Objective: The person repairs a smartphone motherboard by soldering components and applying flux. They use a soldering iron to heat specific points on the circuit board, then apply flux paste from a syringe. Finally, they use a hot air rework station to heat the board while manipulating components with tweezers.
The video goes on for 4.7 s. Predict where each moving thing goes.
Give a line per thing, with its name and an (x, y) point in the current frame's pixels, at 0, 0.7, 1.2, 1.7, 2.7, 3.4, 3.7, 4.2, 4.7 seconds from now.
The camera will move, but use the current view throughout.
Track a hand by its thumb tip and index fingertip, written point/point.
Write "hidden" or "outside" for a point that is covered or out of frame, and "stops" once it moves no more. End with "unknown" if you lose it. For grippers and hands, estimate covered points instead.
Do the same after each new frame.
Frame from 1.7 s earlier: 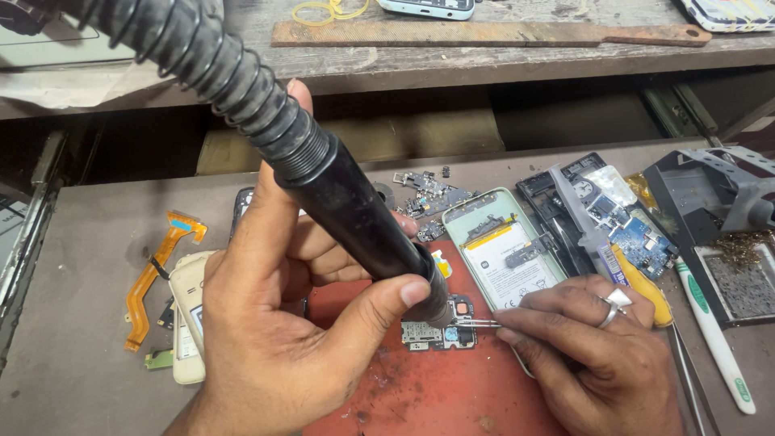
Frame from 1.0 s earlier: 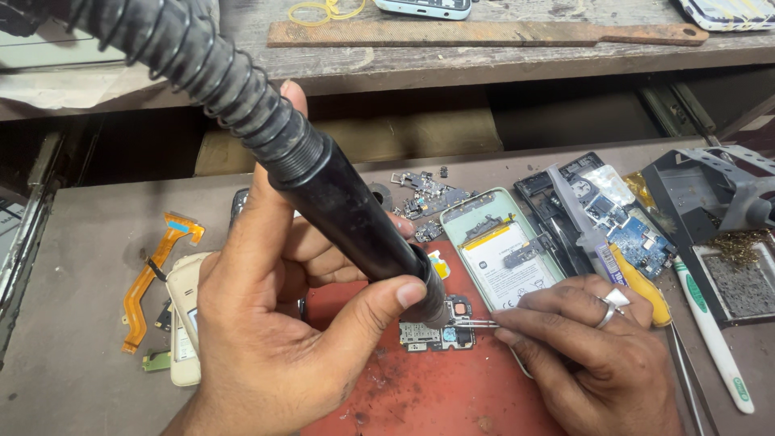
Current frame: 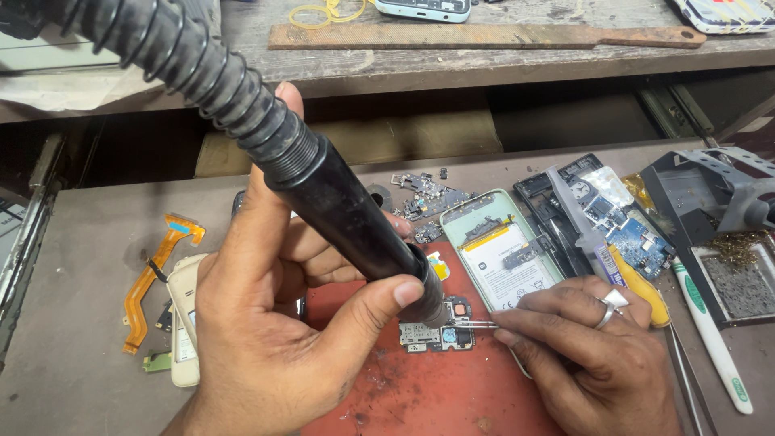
metal tweezers: (478, 325) (478, 324) (478, 325) (478, 327) (478, 326) (478, 327) (478, 326) (487, 319) (496, 312)
left hand: (406, 274)/(278, 109) (413, 279)/(282, 108) (409, 277)/(278, 108) (409, 280)/(282, 110) (405, 275)/(265, 100) (405, 277)/(275, 108) (405, 278)/(271, 108) (399, 275)/(268, 105) (399, 271)/(254, 100)
right hand: (501, 335)/(503, 315) (501, 335)/(504, 315) (499, 336)/(501, 316) (499, 336)/(501, 316) (501, 338)/(503, 318) (500, 339)/(502, 316) (500, 336)/(501, 316) (519, 332)/(516, 312) (524, 329)/(521, 306)

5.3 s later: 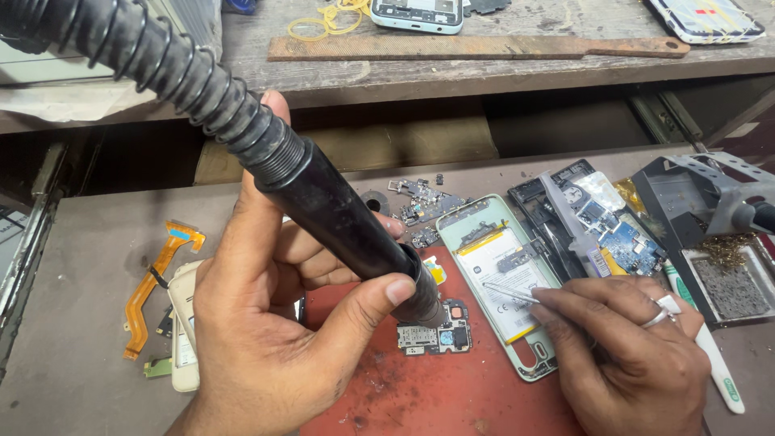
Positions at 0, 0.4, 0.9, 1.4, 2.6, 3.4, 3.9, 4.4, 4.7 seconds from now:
metal tweezers: (513, 293) (484, 298) (484, 298) (511, 288) (499, 309) (476, 324) stops
right hand: (543, 314)/(550, 294) (507, 315)/(509, 298) (507, 317)/(509, 298) (541, 314)/(548, 290) (523, 317)/(526, 299) (506, 336)/(502, 316) stops

